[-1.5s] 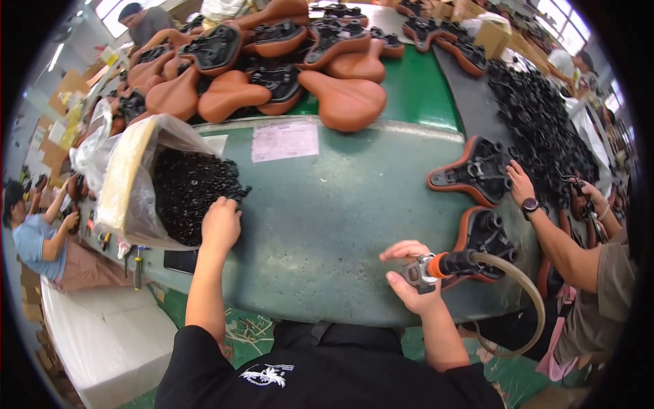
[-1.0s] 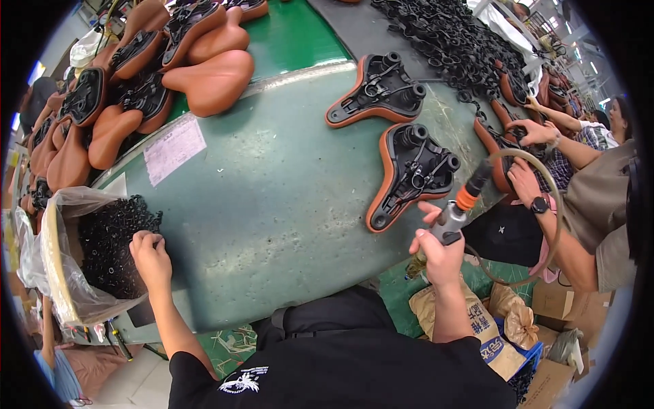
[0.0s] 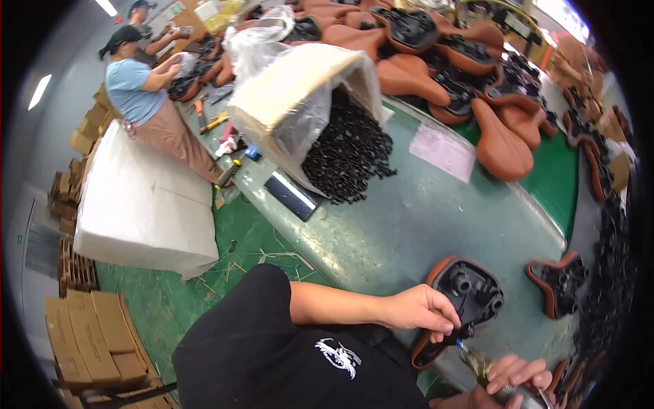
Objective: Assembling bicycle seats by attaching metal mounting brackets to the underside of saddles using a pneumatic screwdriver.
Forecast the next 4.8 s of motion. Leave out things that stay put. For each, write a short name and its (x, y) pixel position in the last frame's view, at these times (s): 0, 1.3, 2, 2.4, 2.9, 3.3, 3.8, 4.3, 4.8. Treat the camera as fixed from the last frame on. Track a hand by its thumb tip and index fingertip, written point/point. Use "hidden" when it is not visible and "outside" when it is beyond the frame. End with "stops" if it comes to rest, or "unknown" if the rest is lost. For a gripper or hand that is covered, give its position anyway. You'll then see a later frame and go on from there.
pneumatic screwdriver: (506, 389) (528, 373) (529, 367) (527, 352) (494, 322) (495, 310) (496, 346) (525, 381) (523, 400)
left hand: (442, 322)/(451, 322) (443, 283)/(459, 260) (441, 284)/(454, 255) (452, 288)/(458, 264) (455, 290)/(459, 269) (460, 291)/(462, 270) (438, 287)/(443, 266) (432, 206)/(433, 208) (460, 338)/(472, 338)
right hand: (514, 399)/(538, 372) (509, 369)/(535, 361) (508, 365)/(532, 357) (507, 357)/(545, 338) (467, 306)/(490, 297) (466, 289)/(486, 280) (468, 335)/(490, 319) (517, 393)/(543, 384) outside/(533, 404)

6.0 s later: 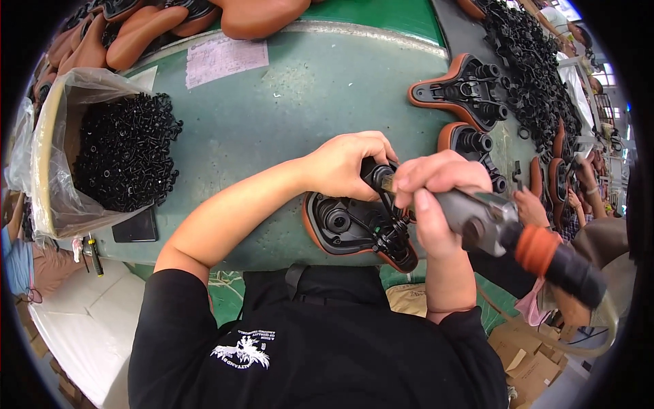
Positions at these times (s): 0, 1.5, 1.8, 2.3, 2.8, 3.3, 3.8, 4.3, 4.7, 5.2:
pneumatic screwdriver: (470, 220) (412, 205) (430, 240) (466, 331) (467, 336) (468, 294) (361, 291) (400, 315) (483, 301) (511, 322)
brown bicycle saddle: (470, 148) (394, 167) (342, 202) (342, 202) (342, 202) (349, 203) (350, 196) (352, 207) stops
left hand: (372, 196)/(377, 171) (179, 143)/(175, 142) (208, 161)/(210, 156) (336, 260)/(346, 249) (335, 272)/(346, 258) (331, 200)/(314, 177) (338, 200)/(324, 181) (293, 211)/(283, 184) (204, 166)/(203, 163) (379, 265)/(394, 253)
right hand: (412, 192)/(433, 184) (390, 226)/(390, 208) (409, 254)/(406, 233) (454, 343)/(493, 310) (424, 361)/(477, 337) (427, 291)/(464, 275) (312, 262)/(322, 257) (369, 309)/(397, 297) (462, 312)/(498, 291) (486, 347)/(521, 329)

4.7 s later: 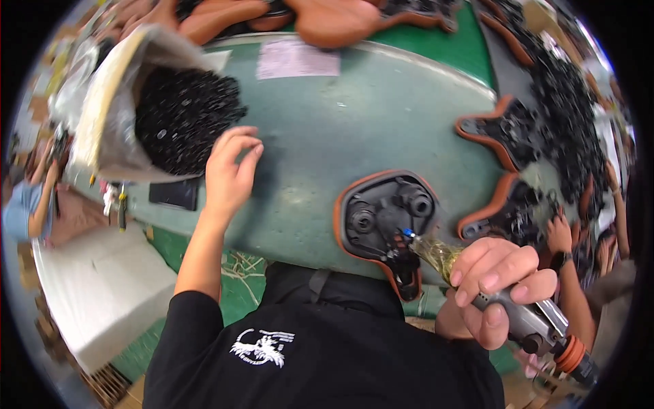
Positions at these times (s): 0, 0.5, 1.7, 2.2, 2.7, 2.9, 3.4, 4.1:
pneumatic screwdriver: (503, 302) (519, 334) (526, 318) (504, 285) (510, 277) (538, 289) (429, 210) (445, 193)
brown bicycle saddle: (387, 223) (387, 223) (391, 227) (389, 232) (396, 232) (390, 238) (376, 244) (379, 231)
left hand: (259, 151)/(258, 148) (409, 270)/(423, 262) (392, 210)/(411, 186) (400, 215)/(420, 192) (410, 213)/(425, 194) (390, 215)/(411, 193) (380, 228)/(401, 209) (405, 227)/(417, 208)
right hand: (484, 310)/(517, 293) (498, 354)/(531, 340) (508, 311)/(538, 300) (466, 252)/(495, 245) (466, 249)/(502, 236) (495, 258)/(525, 247) (401, 229)/(411, 210) (421, 214)/(428, 211)

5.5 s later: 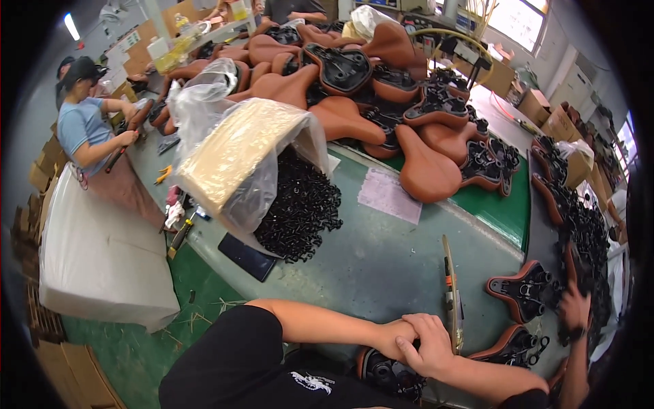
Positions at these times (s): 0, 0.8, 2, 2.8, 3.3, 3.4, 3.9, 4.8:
pneumatic screwdriver: (454, 307) (454, 307) (454, 307) (454, 307) (454, 307) (454, 307) (454, 307) (516, 345)
brown bicycle saddle: (390, 370) (392, 377) (406, 369) (402, 367) (404, 368) (404, 369) (401, 351) (403, 354)
left hand: (411, 360)/(430, 346) (403, 359)/(417, 347) (416, 356)/(423, 338) (415, 361)/(427, 345) (415, 357)/(426, 341) (416, 359)/(427, 341) (410, 343)/(425, 328) (410, 345)/(418, 325)
right hand: (398, 341)/(406, 317) (405, 321)/(401, 315) (618, 213)/(626, 207) outside/(406, 391) (413, 401)/(413, 389) (412, 401)/(415, 392) (410, 383)/(429, 360) (508, 346)/(521, 316)

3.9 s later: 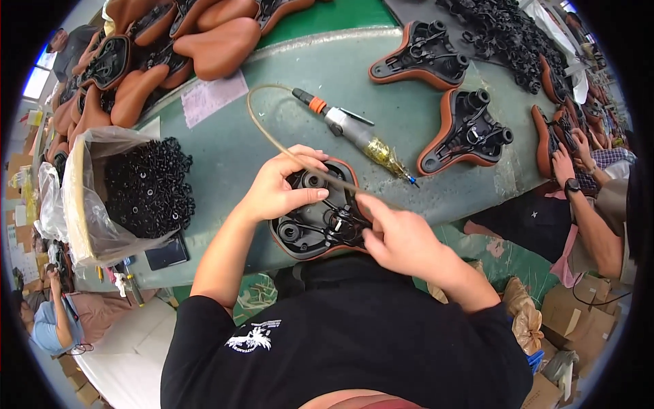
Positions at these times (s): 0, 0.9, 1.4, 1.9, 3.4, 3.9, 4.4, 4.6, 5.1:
pneumatic screwdriver: (355, 133) (421, 105) (349, 207) (339, 173) (483, 166) (385, 194) (455, 193) (464, 192) (425, 255)
brown bicycle saddle: (322, 213) (327, 215) (323, 221) (328, 226) hidden hidden hidden hidden hidden
brown bicycle saddle: (467, 130) (467, 130) (467, 130) (467, 130) (467, 130) (357, 159) (341, 173) stops
left hand: (323, 197)/(324, 171) (323, 200)/(314, 175) (326, 198)/(314, 174) (329, 192)/(316, 175) (186, 181)/(182, 178) (195, 182)/(192, 182) (232, 171)/(230, 168) (283, 195)/(285, 186) (331, 241)/(340, 229)
right hand: (369, 234)/(364, 196) (412, 115)/(393, 68) (323, 222)/(317, 178) (297, 187)/(294, 176) (460, 167)/(463, 158) (380, 223)/(369, 206) (426, 195)/(428, 171) (438, 194)/(439, 168) (444, 285)/(463, 226)

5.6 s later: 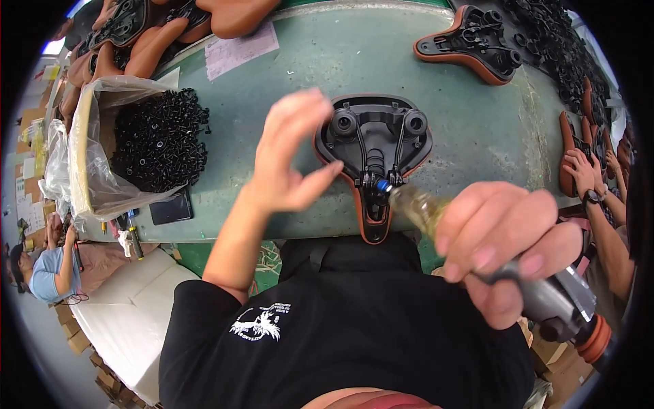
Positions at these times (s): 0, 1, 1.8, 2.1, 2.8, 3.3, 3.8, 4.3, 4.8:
pneumatic screwdriver: (506, 268) (398, 169) (381, 214) (465, 209) (544, 280) (545, 250) (491, 180) (454, 145) (532, 218)
brown bicycle saddle: (374, 151) (381, 157) (380, 167) (380, 167) (380, 167) (380, 167) (378, 185) (380, 187) hidden
left hand: (339, 166)/(336, 112) (366, 149)/(351, 127) (323, 159)/(311, 137) (199, 129)/(195, 126) (370, 186)/(382, 182) (382, 162)/(402, 111) (388, 163)/(404, 140) (389, 161)/(402, 138) unknown
right hand: (483, 305)/(531, 267) (373, 166)/(363, 108) (378, 226)/(374, 177) (441, 223)/(466, 184) (503, 304)/(545, 276) (523, 261)/(558, 226) (430, 157)/(442, 133) (404, 138)/(408, 110) (493, 201)/(509, 173)

